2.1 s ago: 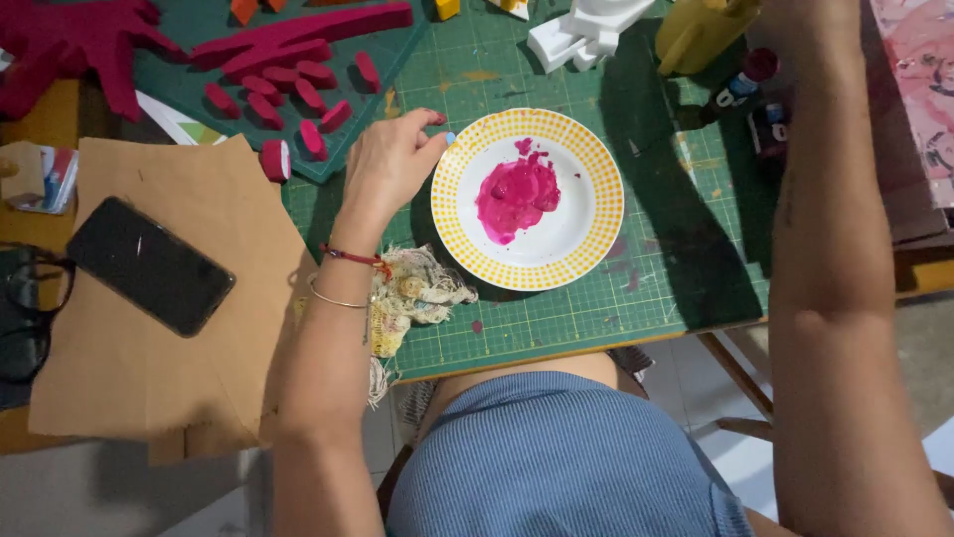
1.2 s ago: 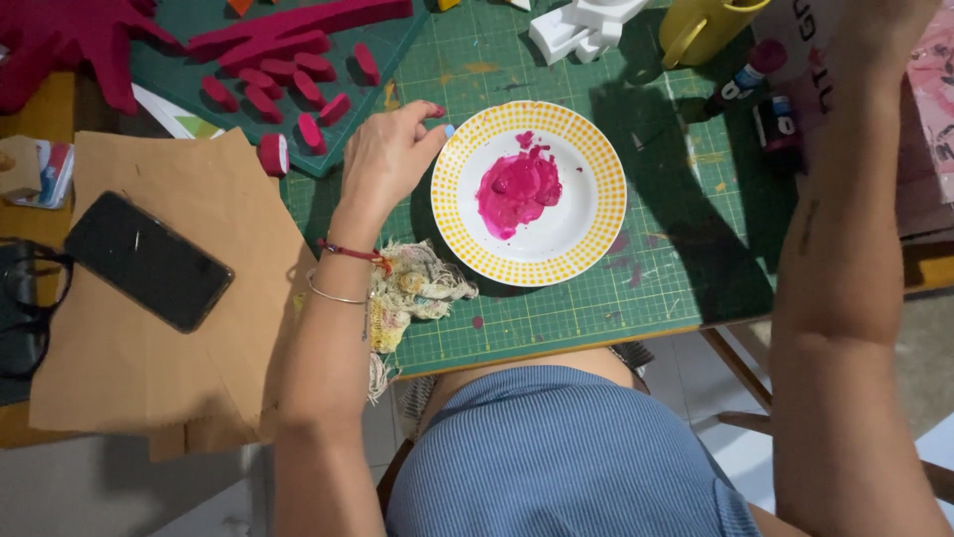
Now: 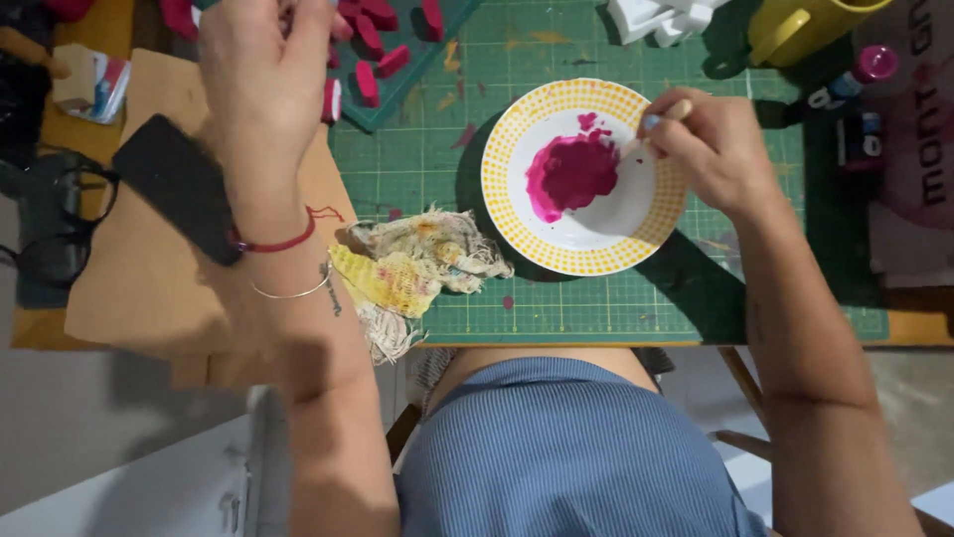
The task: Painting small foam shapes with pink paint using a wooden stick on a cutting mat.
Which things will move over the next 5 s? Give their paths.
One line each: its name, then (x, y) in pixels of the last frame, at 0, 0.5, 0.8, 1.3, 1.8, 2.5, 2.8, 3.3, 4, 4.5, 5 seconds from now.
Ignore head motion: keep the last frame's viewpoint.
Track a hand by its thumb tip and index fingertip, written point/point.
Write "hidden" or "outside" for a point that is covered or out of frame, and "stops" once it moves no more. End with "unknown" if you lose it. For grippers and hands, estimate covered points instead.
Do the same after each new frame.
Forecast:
wooden-handled paintbrush: (641, 140) (641, 140) (639, 145) (636, 142) (633, 136) (644, 134) (619, 141) (626, 138) (659, 123) (656, 121) (650, 145)
small pink oval foam piece: (331, 100) (331, 100) (327, 101) (329, 79) (492, 101) (501, 103) (506, 104) (512, 111) (522, 118) (542, 120) (543, 112)
left hand: outside/(343, 40) (300, 83)/(301, 58) (314, 119)/(318, 79) (332, 107)/(320, 52) (482, 115)/(480, 85) (491, 120)/(476, 97) (489, 112)/(491, 92) (489, 115)/(497, 96) (513, 124)/(497, 113) (530, 136)/(533, 107) (533, 129)/(538, 114)
right hand: (659, 122)/(644, 133) (664, 127)/(645, 145) (664, 130)/(644, 137) (660, 130)/(638, 139) (658, 113)/(639, 127) (675, 112)/(658, 122) (644, 126)/(628, 135) (654, 123)/(634, 133) (688, 102)/(672, 117) (693, 101)/(677, 114) (675, 175)/(663, 157)

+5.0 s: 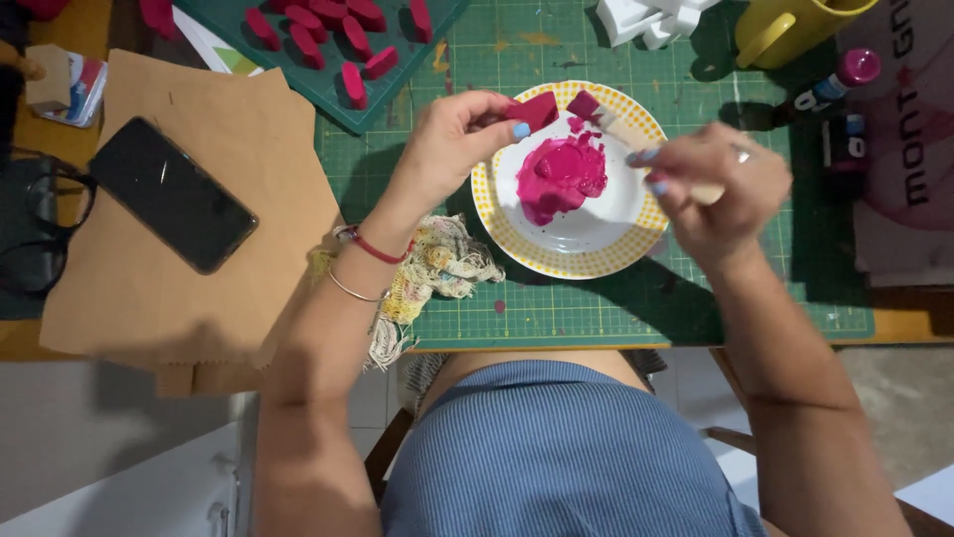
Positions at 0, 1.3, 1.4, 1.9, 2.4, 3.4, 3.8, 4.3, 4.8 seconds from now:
wooden-handled paintbrush: (641, 146) (604, 163) (601, 167) (598, 172) (638, 147) (635, 134) (625, 143) (645, 132) (698, 110)
small pink oval foam piece: (534, 113) (542, 110) (542, 111) (540, 109) (535, 106) (547, 115) (548, 117) stops
right hand: (666, 177)/(654, 158) (609, 193)/(606, 176) (612, 198)/(609, 183) (606, 204)/(605, 189) (669, 155)/(650, 157) (676, 129)/(652, 132) (671, 137)/(647, 137) (691, 124)/(666, 127) (748, 93)/(725, 107)

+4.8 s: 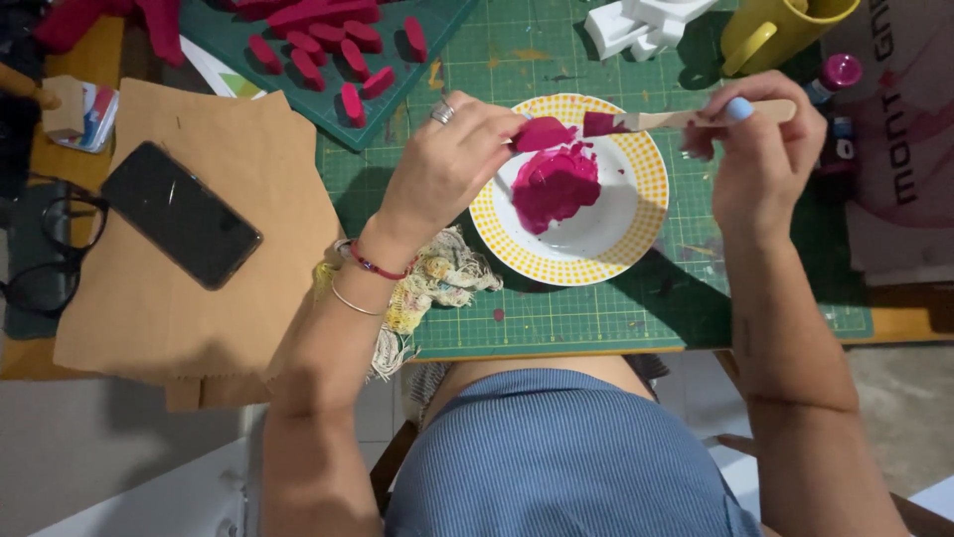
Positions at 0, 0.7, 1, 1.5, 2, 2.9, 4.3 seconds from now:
wooden-handled paintbrush: (683, 119) (663, 123) (657, 128) (676, 132) (638, 159) (651, 125) (649, 140)
small pink oval foam piece: (541, 134) (560, 147) (554, 146) (524, 125) (522, 124) (557, 138) (557, 137)
left hand: (517, 137)/(521, 126) (527, 147)/(537, 148) (528, 148)/(533, 145) (499, 136)/(498, 117) (500, 136)/(494, 119) (533, 144)/(534, 140) (530, 156)/(531, 155)
right hand: (730, 102)/(710, 116) (705, 101)/(690, 117) (706, 105)/(689, 115) (723, 140)/(693, 128) (673, 194)/(645, 180) (698, 101)/(683, 113) (686, 118)/(672, 128)

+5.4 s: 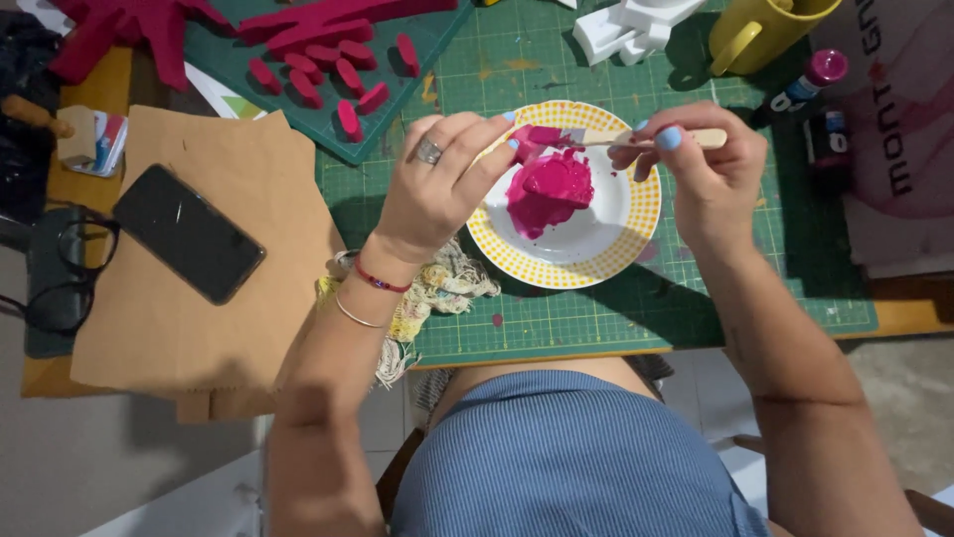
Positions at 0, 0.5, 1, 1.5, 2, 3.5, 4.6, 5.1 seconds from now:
wooden-handled paintbrush: (629, 143) (645, 137) (618, 181) (627, 170) (650, 141) (605, 151) stops
small pink oval foam piece: (531, 142) (520, 145) (523, 147) (527, 148) (524, 150) (526, 142) (516, 143) (512, 140)
left hand: (506, 149)/(512, 147) (510, 153)/(504, 125) (507, 161)/(521, 126) (510, 140)/(519, 146) (517, 158)/(491, 113) (516, 155)/(477, 68) (509, 145)/(491, 123) (502, 142)/(474, 80)
right hand: (660, 131)/(647, 131) (686, 129)/(669, 131) (636, 195)/(623, 186) (657, 168)/(642, 167) (691, 120)/(675, 137) (644, 148)/(626, 140) (627, 156)/(619, 155) (629, 144)/(617, 144)

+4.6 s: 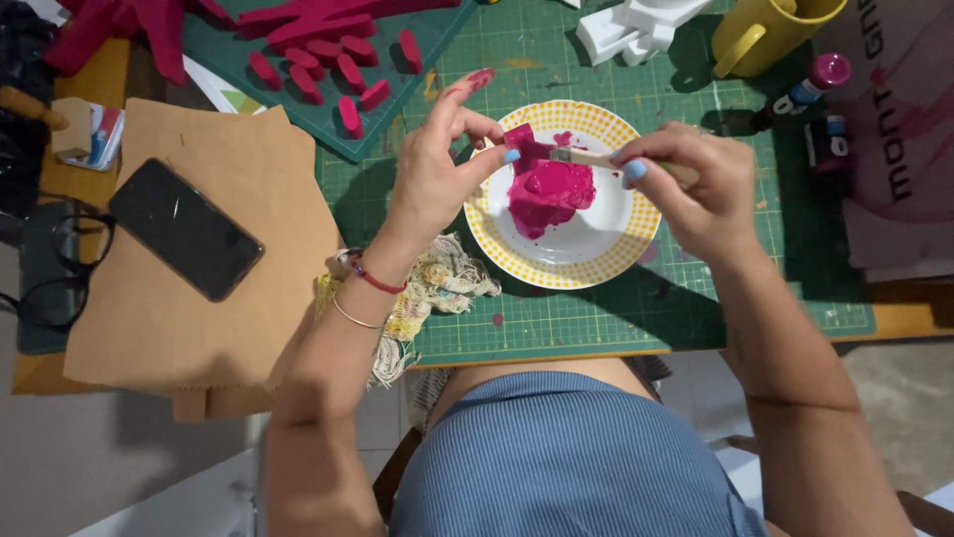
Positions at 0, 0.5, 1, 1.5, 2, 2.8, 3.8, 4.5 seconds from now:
wooden-handled paintbrush: (608, 161) (611, 155) (632, 142) (652, 121) (662, 109) (615, 154) (649, 145) (598, 158)
small pink oval foam piece: (520, 143) (515, 140) (518, 146) (515, 139) (508, 124) (508, 132) (516, 125) (512, 116)
left hand: (513, 145)/(495, 123) (505, 142)/(478, 79) (509, 147)/(493, 92) (504, 142)/(505, 116) (488, 130)/(489, 104) (505, 146)/(500, 119) (493, 137)/(493, 109) (492, 126)/(491, 104)
right hand: (632, 158)/(623, 157) (633, 146)/(621, 146) (659, 136)/(646, 138) (695, 108)/(678, 117) (708, 101)/(696, 104) (646, 170)/(635, 157) (680, 146)/(668, 156) (619, 169)/(611, 156)

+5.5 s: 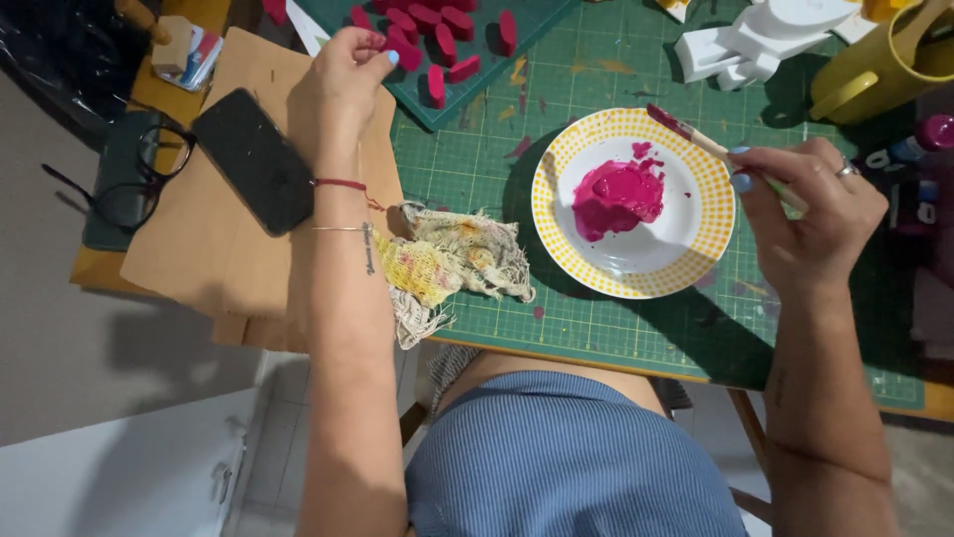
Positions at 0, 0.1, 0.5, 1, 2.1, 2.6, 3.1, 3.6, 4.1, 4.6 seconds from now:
wooden-handled paintbrush: (724, 154) (726, 151) (727, 153) (728, 153) (699, 177) (675, 200) (689, 196) (735, 180) (712, 183) (688, 176)
small pink oval foam piece: (400, 51) (400, 49) (405, 69) (411, 70) (424, 70) stops
small pink oval foam piece: (435, 85) (435, 85) (435, 85) (435, 85) (436, 83) (432, 70) (561, 105) (595, 137) (602, 149) (608, 153)
left hand: (391, 52)/(384, 43) (395, 54)/(387, 44) (395, 74)/(383, 68) (405, 87)/(385, 69) (435, 97)/(425, 59) (438, 88)/(420, 45) (557, 142)/(562, 77) (585, 171)/(597, 108) (595, 184)/(605, 124) (595, 188)/(609, 124)
right hand: (744, 162)/(742, 154) (746, 161)/(743, 154) (751, 164)/(746, 154) (748, 163)/(745, 156) (709, 183)/(698, 175) (682, 212)/(667, 200) (705, 211)/(684, 201) (744, 191)/(740, 192) (720, 191)/(712, 195) (713, 194)/(699, 188)

